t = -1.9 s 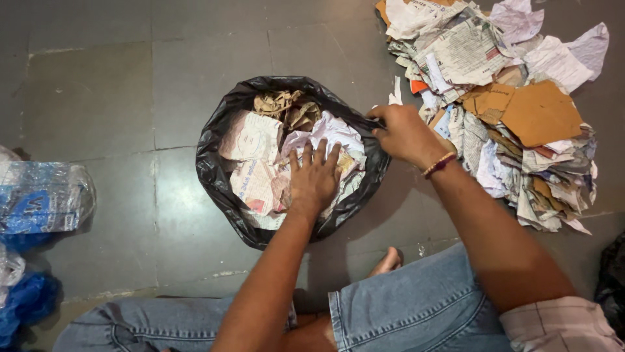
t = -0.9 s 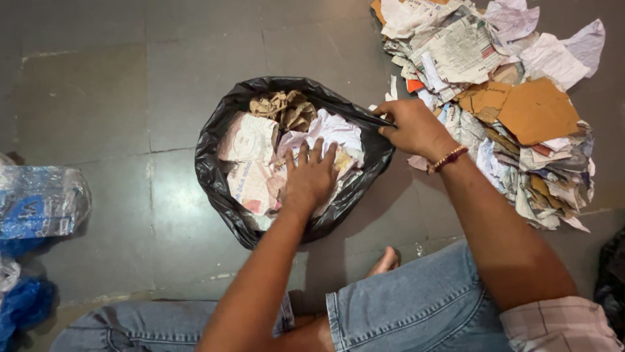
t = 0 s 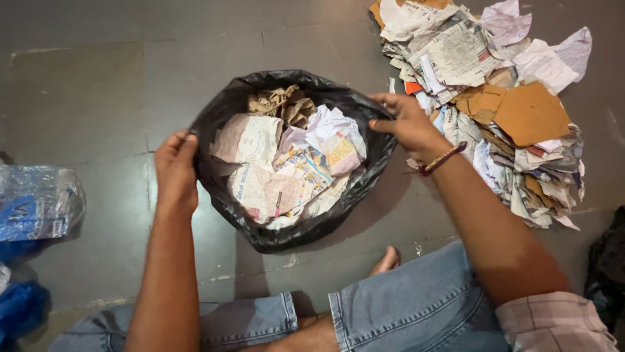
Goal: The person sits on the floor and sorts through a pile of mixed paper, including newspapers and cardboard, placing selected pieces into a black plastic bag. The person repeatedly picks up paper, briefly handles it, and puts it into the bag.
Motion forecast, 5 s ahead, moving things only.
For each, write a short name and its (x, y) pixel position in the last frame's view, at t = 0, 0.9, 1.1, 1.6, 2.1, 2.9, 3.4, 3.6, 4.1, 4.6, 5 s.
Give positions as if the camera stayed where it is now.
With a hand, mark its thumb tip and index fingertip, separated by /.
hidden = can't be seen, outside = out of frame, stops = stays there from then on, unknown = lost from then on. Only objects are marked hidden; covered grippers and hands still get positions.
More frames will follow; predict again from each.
torn grey newspaper piece: (460, 54) (460, 54) (460, 54) (460, 54) (460, 54) (460, 54) (460, 54) (460, 54) (460, 54) (463, 48) (469, 28)
left hand: (195, 138)/(201, 136) (211, 209)/(202, 177) (196, 211)/(188, 182) (250, 211)/(204, 171) (199, 184)/(181, 156) (216, 211)/(210, 171) (264, 196)/(264, 164) (283, 197)/(285, 164) (281, 203)/(289, 172) (281, 203)/(287, 171) (283, 194)/(281, 166)
right hand: (371, 127)/(365, 104) (363, 159)/(353, 138) (381, 163)/(381, 143) (366, 178)/(359, 130) (387, 144)/(384, 130) (388, 146)/(373, 123) (376, 154)/(363, 134) (366, 149)/(362, 128) (440, 85)/(454, 63) (462, 79)/(468, 68) (473, 37)/(472, 28)

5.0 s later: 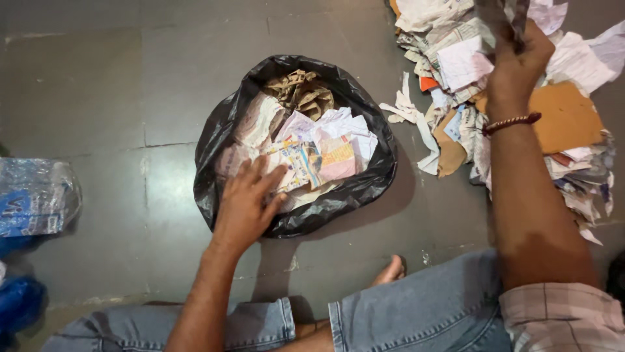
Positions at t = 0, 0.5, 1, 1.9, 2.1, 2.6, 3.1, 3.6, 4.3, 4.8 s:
torn grey newspaper piece: (503, 20) (310, 142) (327, 139) (347, 132) stops
white paper piece: (465, 65) (465, 65) (465, 65) (474, 56) (475, 55) (463, 15) (304, 136) stops
newspaper sheet with green and red stripes: (459, 35) (459, 35) (459, 35) (459, 35) (459, 35) (459, 35) (459, 35) (459, 35) (476, 50) (474, 43)
left hand: (283, 195)/(282, 165) (228, 179)/(224, 161) (280, 204)/(284, 179) stops
right hand: (501, 29)/(500, 19) (332, 151)/(331, 116) (299, 186)/(307, 140) (433, 97)/(452, 57) (450, 86)/(478, 53) (472, 15)/outside (297, 184)/(293, 143) (296, 175)/(297, 138) (456, 100)/(475, 63) (504, 42)/(510, 38)

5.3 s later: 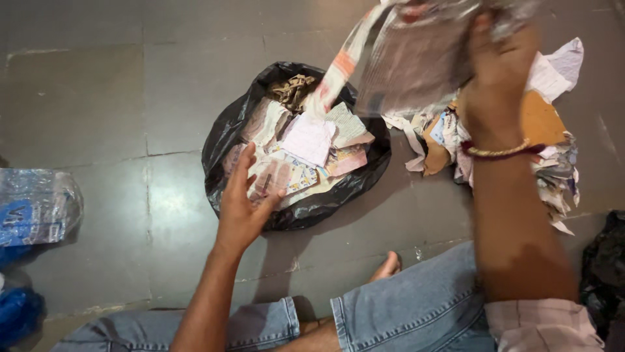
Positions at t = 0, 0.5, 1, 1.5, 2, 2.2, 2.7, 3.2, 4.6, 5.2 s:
newspaper sheet with green and red stripes: (420, 59) (304, 143) (254, 158) (287, 110) (297, 146) (298, 145) (301, 146) (304, 147) (326, 150) (326, 150)
broad brown cardboard piece: (543, 119) (543, 119) (543, 119) (543, 119) (543, 119) (543, 119) (543, 119) (543, 119) (528, 114) (448, 54)
left hand: (281, 192)/(251, 146) (283, 183)/(253, 143) (260, 175)/(268, 167) (237, 174)/(229, 163) (205, 173)/(203, 151) (204, 177)/(202, 149) (280, 194)/(284, 160) (263, 198)/(245, 164) (277, 197)/(271, 171) (233, 178)/(228, 155)
right hand: (478, 28)/(474, 29) (346, 111)/(334, 111) (290, 183)/(268, 146) (330, 134)/(319, 104) (301, 207)/(278, 158) (301, 205)/(278, 156) (287, 204)/(285, 150) (282, 203)/(284, 148) (506, 133)/(515, 114) (465, 91)/(461, 66)

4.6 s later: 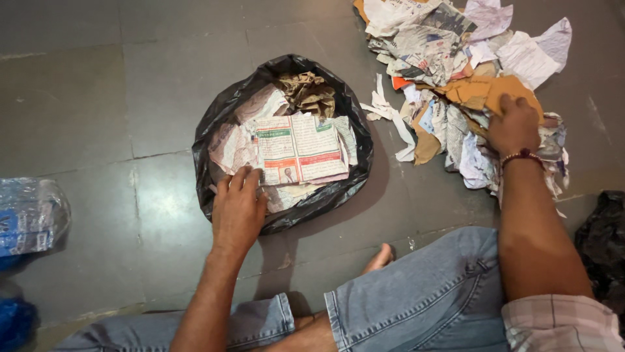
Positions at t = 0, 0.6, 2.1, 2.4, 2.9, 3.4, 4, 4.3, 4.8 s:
broad brown cardboard piece: (513, 98) (422, 42) (275, 154) (271, 160) stops
torn cardboard strip with handwriting: (466, 93) (466, 93) (466, 93) (460, 91) (465, 75) (345, 86) (280, 121) stops
left hand: (265, 196)/(258, 170) (218, 180)/(211, 157) (275, 195)/(278, 167) stops
right hand: (491, 118)/(500, 98) (445, 78)/(439, 53) (364, 116)/(356, 102) (474, 112)/(474, 83) (505, 79)/(497, 71) (389, 84)/(389, 85) (312, 156)/(305, 137) (300, 176)/(293, 140) (296, 182)/(292, 142)

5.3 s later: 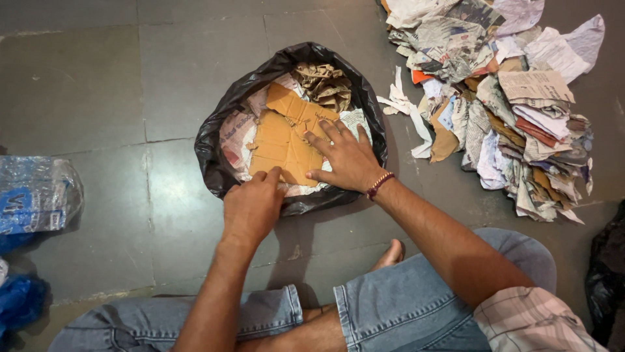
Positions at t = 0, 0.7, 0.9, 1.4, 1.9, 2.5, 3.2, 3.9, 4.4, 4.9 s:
torn cardboard strip with handwriting: (301, 110) (299, 114) (298, 115) (300, 113) (285, 107) stops
newspaper clipping with headline: (536, 86) (536, 86) (536, 86) (536, 86) (529, 84) (524, 74) (318, 118) (317, 126) stops
crumpled newspaper piece with red print: hidden hidden hidden hidden hidden hidden (548, 85) (548, 85) (545, 83) (543, 42)
left hand: (281, 188)/(276, 176) (284, 194)/(280, 167) stops
right hand: (309, 177)/(307, 133) (311, 181)/(307, 136) (310, 182)/(307, 137) (323, 165)/(313, 130) (506, 109)/(537, 81) (541, 82)/(532, 88) (329, 157)/(321, 143) (437, 96)/(431, 83) (529, 117)/(547, 99) (567, 54)/(567, 50)

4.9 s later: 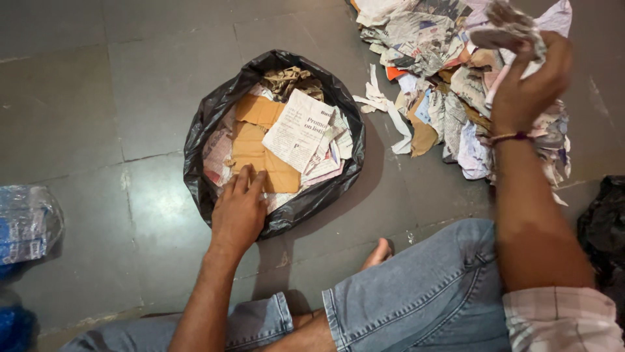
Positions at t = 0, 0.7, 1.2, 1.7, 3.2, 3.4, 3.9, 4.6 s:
black plastic bag: (274, 144) (271, 147) (270, 145) (262, 147) (268, 147) (264, 146) (270, 148) (271, 146)
crumpled newspaper piece with red print: (508, 31) (220, 154) (211, 160) (212, 167) (222, 158) (222, 158) hidden hidden
folded pale pink paper: (503, 103) (503, 103) (503, 103) (503, 103) (418, 54) (293, 98) (225, 119) (220, 131)
left hand: (265, 203)/(261, 172) (202, 183)/(197, 162) (187, 178)/(181, 151) (195, 178)/(189, 149) (230, 179)/(225, 157) (208, 182)/(198, 162) (202, 177)/(190, 147) (227, 179)/(229, 149)
right hand: (535, 40)/(534, 37) (234, 188)/(237, 162) (213, 178)/(213, 143) (220, 193)/(207, 166) (426, 82)/(428, 53) (319, 126)/(306, 102) (209, 165)/(211, 122) (250, 144)/(243, 114)

